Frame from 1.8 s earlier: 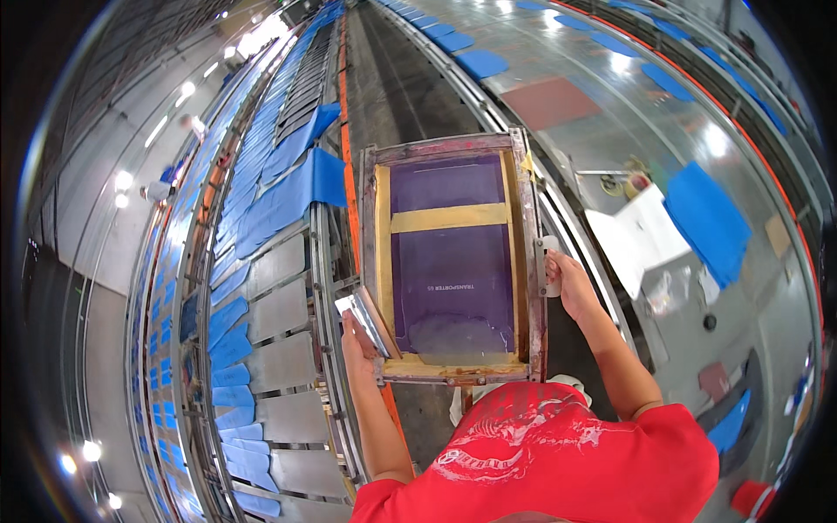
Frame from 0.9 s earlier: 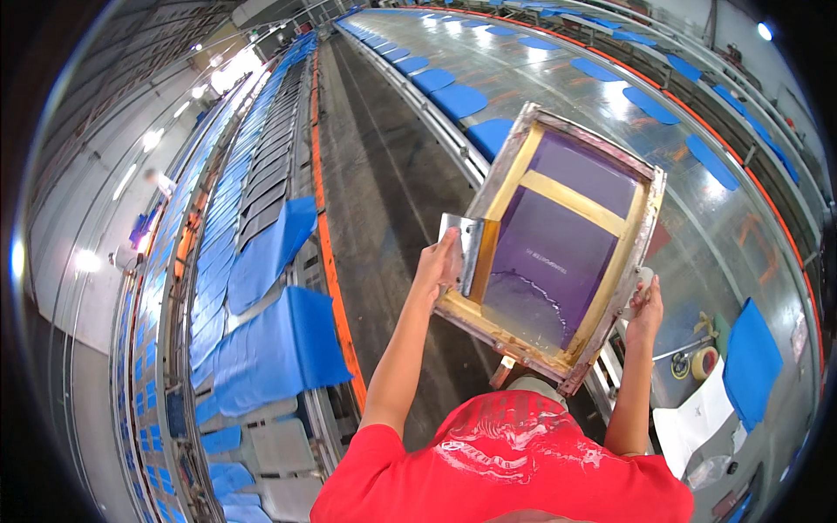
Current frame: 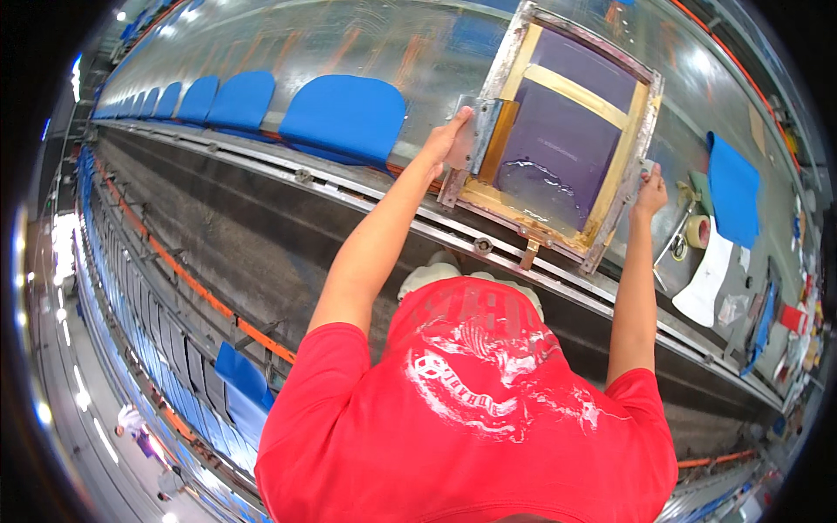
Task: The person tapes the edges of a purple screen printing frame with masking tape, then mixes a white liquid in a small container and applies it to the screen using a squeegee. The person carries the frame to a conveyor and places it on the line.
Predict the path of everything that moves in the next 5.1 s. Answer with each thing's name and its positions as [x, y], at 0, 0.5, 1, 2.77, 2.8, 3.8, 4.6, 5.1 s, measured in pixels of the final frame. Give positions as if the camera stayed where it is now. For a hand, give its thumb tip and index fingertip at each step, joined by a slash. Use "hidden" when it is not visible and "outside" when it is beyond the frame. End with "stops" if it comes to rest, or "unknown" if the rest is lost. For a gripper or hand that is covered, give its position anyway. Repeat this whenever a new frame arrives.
metal-handled squeegee: [481, 137] [468, 140] [495, 151] [540, 149] [535, 150] [498, 135] [515, 140] [511, 147]
left hand: [468, 110]/[473, 128] [458, 116]/[460, 132] [494, 161]/[486, 142] [540, 160]/[522, 129] [535, 159]/[516, 127] [498, 142]/[475, 114] [514, 146]/[494, 115] [508, 152]/[489, 124]
right hand: [657, 165]/[646, 178] [641, 165]/[636, 174] [635, 170]/[631, 177] [646, 252]/[676, 223] [646, 259]/[675, 230] [630, 349]/[660, 342] [629, 338]/[661, 326] [657, 342]/[684, 323]

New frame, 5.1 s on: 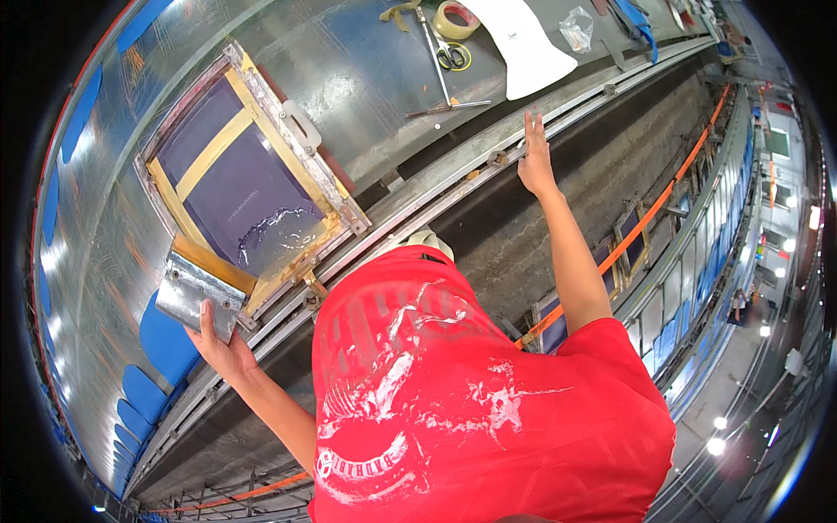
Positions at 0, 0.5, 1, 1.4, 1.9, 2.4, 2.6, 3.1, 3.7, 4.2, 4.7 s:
metal-handled squeegee: [205, 286] [205, 282] [213, 282] [208, 269] [212, 283] [182, 299] [190, 292] [202, 263] [196, 273] hidden hidden
left hand: [202, 305]/[185, 295] [204, 301]/[185, 290] [213, 299]/[193, 288] [210, 289]/[187, 276] [214, 302]/[193, 290] [175, 316]/[176, 312] [178, 304]/[184, 300] [190, 270]/[198, 266] [198, 244]/[179, 254] [603, 141]/[604, 130] [649, 110]/[648, 109]
right hand: [528, 155]/[529, 114] [515, 156]/[519, 121] [504, 175]/[515, 135] [512, 151]/[503, 112] [483, 168]/[493, 111] [461, 172]/[455, 148] [456, 185]/[446, 166] [503, 246]/[505, 239] [502, 308]/[502, 301] [574, 212]/[573, 203] [601, 239]/[596, 238]

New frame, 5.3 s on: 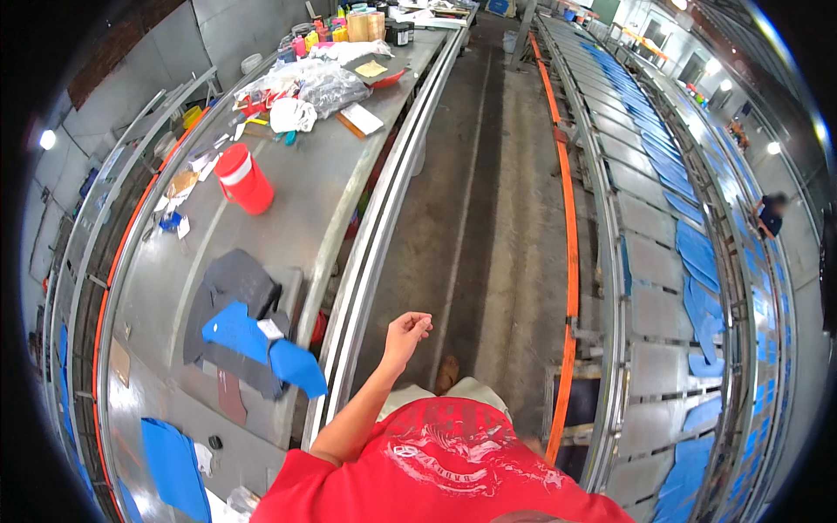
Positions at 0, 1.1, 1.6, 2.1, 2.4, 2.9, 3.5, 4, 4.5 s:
white rag: hidden [292, 117] [314, 177] [334, 160] [333, 165] [347, 153] [337, 148] [341, 138] [342, 133]
left hand: [424, 321]/[426, 318] [331, 237]/[328, 243] [316, 161]/[323, 158] [349, 126]/[344, 134] [341, 136]/[345, 149] [362, 133]/[364, 146] [326, 140]/[330, 149] [343, 136]/[352, 146] [351, 126]/[342, 137]
right hand: [516, 437]/[514, 435] [314, 142]/[313, 137] [355, 142]/[338, 139] [347, 142]/[327, 123] [355, 154]/[332, 133] [352, 159]/[332, 140] [370, 145]/[342, 121] [366, 151]/[340, 139] [361, 146]/[344, 146]

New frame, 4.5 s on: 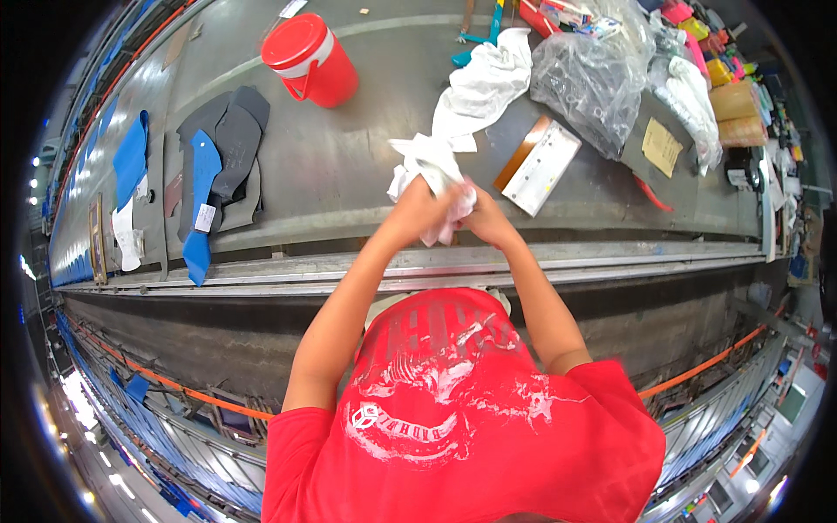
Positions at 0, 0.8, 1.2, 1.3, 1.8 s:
white rag: [430, 180] [356, 130] [356, 130] [356, 130] hidden
left hand: [453, 188]/[446, 170] [276, 330]/[276, 327] [216, 366]/[219, 363] [206, 360]/[210, 356] [235, 383]/[238, 383]
right hand: [446, 206]/[455, 169] [271, 322]/[274, 317] [195, 336]/[197, 333] [195, 330]/[199, 326] [133, 364]/[136, 359]

